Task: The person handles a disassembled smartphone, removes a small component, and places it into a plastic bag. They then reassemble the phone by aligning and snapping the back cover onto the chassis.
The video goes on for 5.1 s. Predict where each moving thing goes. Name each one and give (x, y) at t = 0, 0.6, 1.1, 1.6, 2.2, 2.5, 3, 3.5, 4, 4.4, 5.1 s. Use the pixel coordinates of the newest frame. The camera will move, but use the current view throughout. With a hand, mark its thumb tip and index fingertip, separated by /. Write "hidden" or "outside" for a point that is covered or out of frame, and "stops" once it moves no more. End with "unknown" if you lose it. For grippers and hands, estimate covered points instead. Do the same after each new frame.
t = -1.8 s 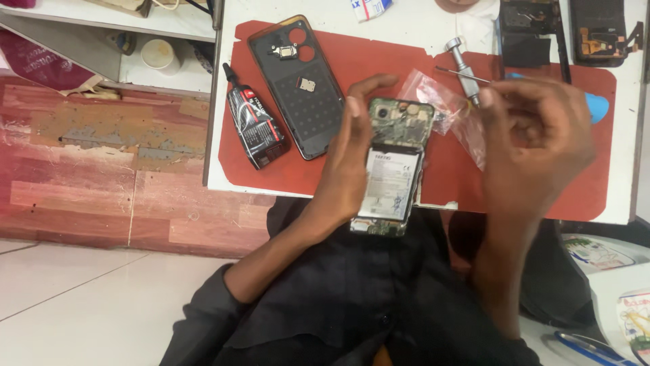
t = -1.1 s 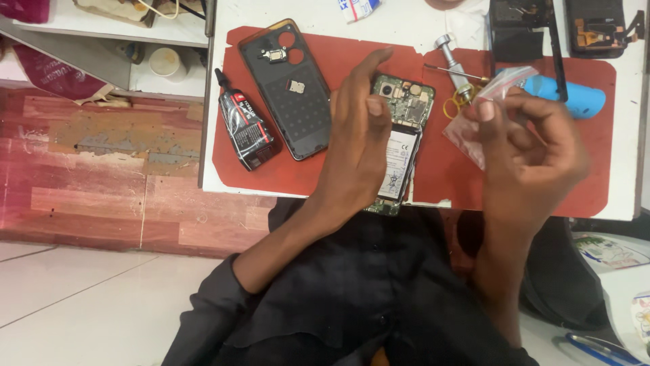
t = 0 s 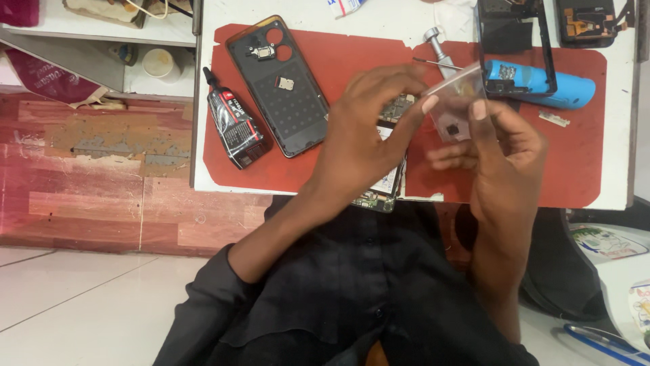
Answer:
clear zip bag with small dark parts: (456, 104) (432, 99) (410, 112) (396, 122) (414, 146) (413, 147) (402, 193) (394, 191) (387, 192) (389, 177) (383, 165)
left hand: (431, 105)/(424, 90) (407, 85)/(407, 78) (411, 126)/(379, 114) (407, 167)/(373, 123) (367, 161)/(374, 126) (366, 168)/(373, 127) (366, 198)/(375, 171) (352, 195)/(360, 169) (351, 195)/(361, 166) (349, 190)/(355, 155) (348, 176)/(349, 125)
right hand: (481, 107)/(456, 105) (452, 115)/(439, 119) (451, 103)/(443, 94) (422, 114)/(416, 94) (455, 138)/(449, 122) (456, 139)/(449, 114) (442, 197)/(435, 171) (422, 193)/(411, 182) (418, 203)/(429, 197) (429, 187)/(434, 174) (424, 175)/(410, 159)

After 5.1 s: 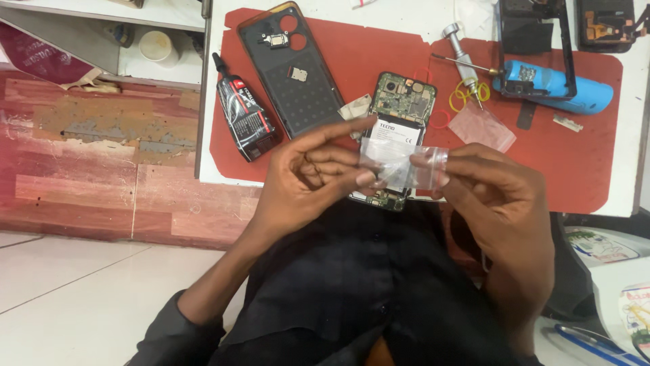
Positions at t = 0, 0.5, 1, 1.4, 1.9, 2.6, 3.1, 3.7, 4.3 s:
clear zip bag with small dark parts: (403, 166) (228, 39) outside outside outside outside outside outside outside
left hand: (364, 175)/(367, 122) (204, 57)/(210, 43) (117, 37)/(131, 21) (129, 34)/(140, 27) (126, 41)/(137, 28) (104, 25)/(121, 6) (134, 30)/(144, 15) (155, 36)/(155, 19) (155, 33)/(156, 20)
right hand: (443, 178)/(429, 160) (449, 110)/(450, 94) (403, 121)/(405, 86) (394, 113)/(411, 80) (389, 116)/(408, 76) (394, 115)/(407, 82) (394, 114)/(408, 79) (391, 110)/(412, 69) (247, 50)/(239, 10)

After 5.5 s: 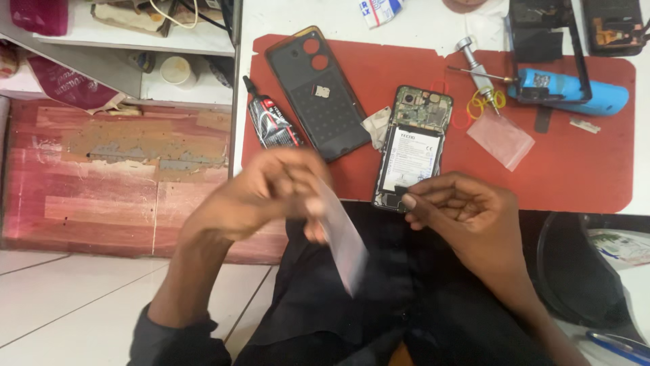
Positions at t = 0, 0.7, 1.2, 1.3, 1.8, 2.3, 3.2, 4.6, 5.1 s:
clear zip bag with small dark parts: (342, 240) (360, 271) (364, 268) (364, 268) (369, 269) (369, 275) (371, 263) (69, 28) (85, 13)
small black and silver speaker module: (394, 197) (394, 198) (388, 197) (386, 197) (385, 196) (390, 190) (390, 191) (375, 192) (375, 192)
left hand: (319, 207)/(326, 199) (341, 247)/(362, 228) (343, 245)/(367, 212) (342, 245)/(366, 212) (342, 242)/(372, 209) (348, 250)/(377, 210) (346, 240)/(379, 201) (129, 53)/(100, 18) (129, 51)/(115, 25)
right hand: (413, 201)/(413, 191) (409, 203)/(410, 194) (395, 204)/(400, 188) (393, 206)/(396, 187) (389, 229)/(381, 206) (403, 219)/(381, 197) (405, 209)/(407, 196) (445, 105)/(452, 97) (430, 111)/(435, 97)

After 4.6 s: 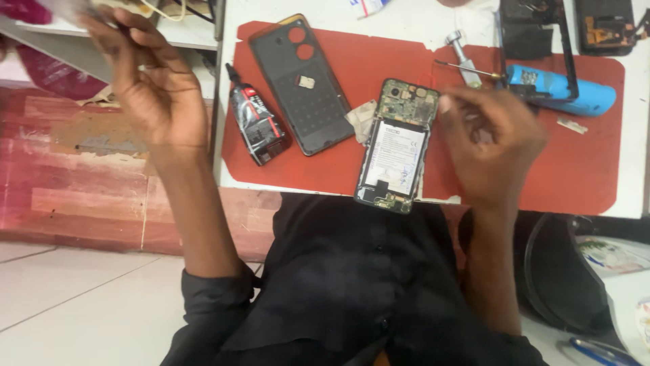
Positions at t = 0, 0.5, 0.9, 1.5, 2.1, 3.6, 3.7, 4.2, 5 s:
opened smartphone chassis with battery: (397, 145) (397, 145) (397, 145) (394, 149) (402, 147) (399, 113) (417, 97) (374, 108) (367, 112)
clear zip bag with small dark parts: (56, 12) outside outside outside outside (146, 15) (142, 13) (134, 14) (162, 24)
small black and silver speaker module: (374, 191) (374, 191) (374, 191) (370, 188) (371, 192) (388, 163) (401, 155) (360, 163) (351, 165)
pale gray sticker scrap: (362, 120) (362, 120) (362, 120) (362, 120) (362, 120) (357, 116) (364, 101) hidden hidden
left hand: (119, 40)/(89, 3) (119, 38)/(105, 10) (128, 32)/(112, 7) (119, 26)/(117, 8) (123, 22)/(123, 7) (151, 55)/(156, 54) (147, 56)/(151, 52) (147, 59)/(154, 55) (161, 60)/(160, 53)
right hand: (445, 101)/(452, 93) (429, 107)/(435, 93) (401, 149)/(437, 81) (389, 160)/(447, 90) (391, 164)/(470, 73) (413, 103)/(415, 75) (433, 82)/(438, 50) (390, 97)/(397, 63) (376, 111)/(388, 66)

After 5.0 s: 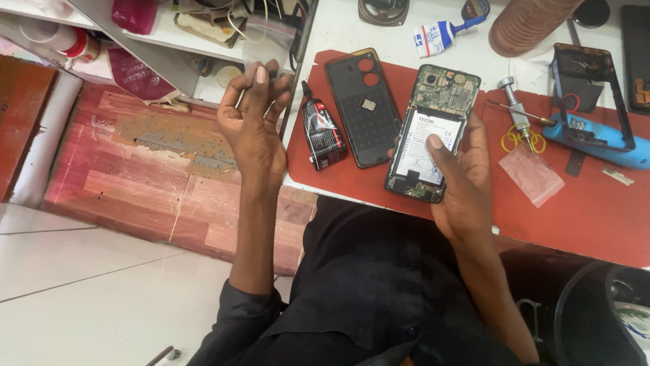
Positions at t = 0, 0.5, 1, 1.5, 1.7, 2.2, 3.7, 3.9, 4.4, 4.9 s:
opened smartphone chassis with battery: (433, 134) (432, 136) (429, 137) (432, 136) (432, 137) (426, 141) (406, 121) (405, 126) (416, 137) (429, 151)
clear zip bag with small dark parts: (268, 51) (281, 59) (279, 70) (280, 72) (281, 73) (300, 95) (400, 132) (405, 142) (383, 124) (378, 126)
small black and silver speaker module: (404, 182) (403, 184) (403, 186) (405, 186) (407, 186) (412, 199) (391, 171) (386, 179) (399, 189) (416, 200)
left hand: (261, 77)/(258, 72) (268, 79)/(261, 52) (283, 81)/(271, 76) (276, 76)/(285, 78) (275, 75)/(286, 77) (300, 96)/(301, 89) (388, 141)/(398, 125) (401, 152)/(406, 139) (387, 130)/(389, 119) (381, 131)/(387, 122)
right hand: (431, 139)/(445, 105) (429, 141)/(445, 106) (451, 132)/(443, 107) (499, 135)/(446, 108) (500, 136)/(446, 108) (490, 130)/(444, 110) (445, 136)/(454, 102) (413, 152)/(434, 103) (420, 147)/(439, 110) (426, 147)/(444, 100)

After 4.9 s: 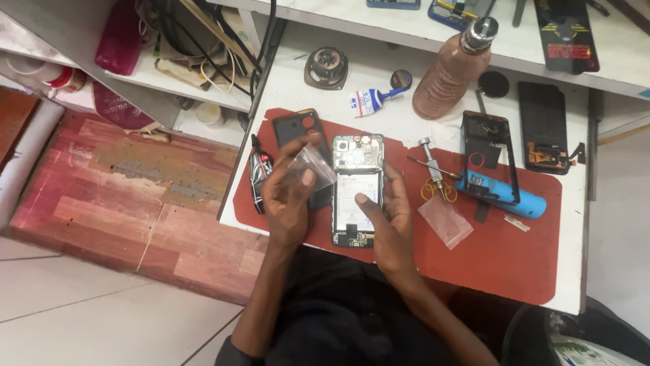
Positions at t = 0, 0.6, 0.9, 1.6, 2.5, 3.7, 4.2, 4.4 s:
opened smartphone chassis with battery: (357, 191) (357, 173) (342, 172) (341, 171) (349, 174) (338, 178) (340, 182) (361, 199)
clear zip bag with small dark parts: (310, 170) (333, 183) (300, 165) (318, 174) (284, 174) (298, 152) (299, 151) (273, 137)
small black and silver speaker module: (346, 235) (343, 218) (323, 211) (325, 214) (327, 220) (324, 227) (332, 235) (380, 251)
left hand: (310, 175)/(319, 166) (330, 188)/(329, 180) (299, 169)/(308, 169) (315, 179)/(319, 174) (286, 175)/(300, 158) (314, 164)/(323, 152) (308, 167)/(321, 155) (302, 194)/(294, 140)
right hand: (353, 188)/(371, 148) (363, 177)/(377, 146) (352, 172)/(363, 146) (347, 175)/(358, 146) (378, 167)/(364, 149) (352, 178)/(353, 156) (353, 178)/(348, 158) (373, 185)/(359, 172)

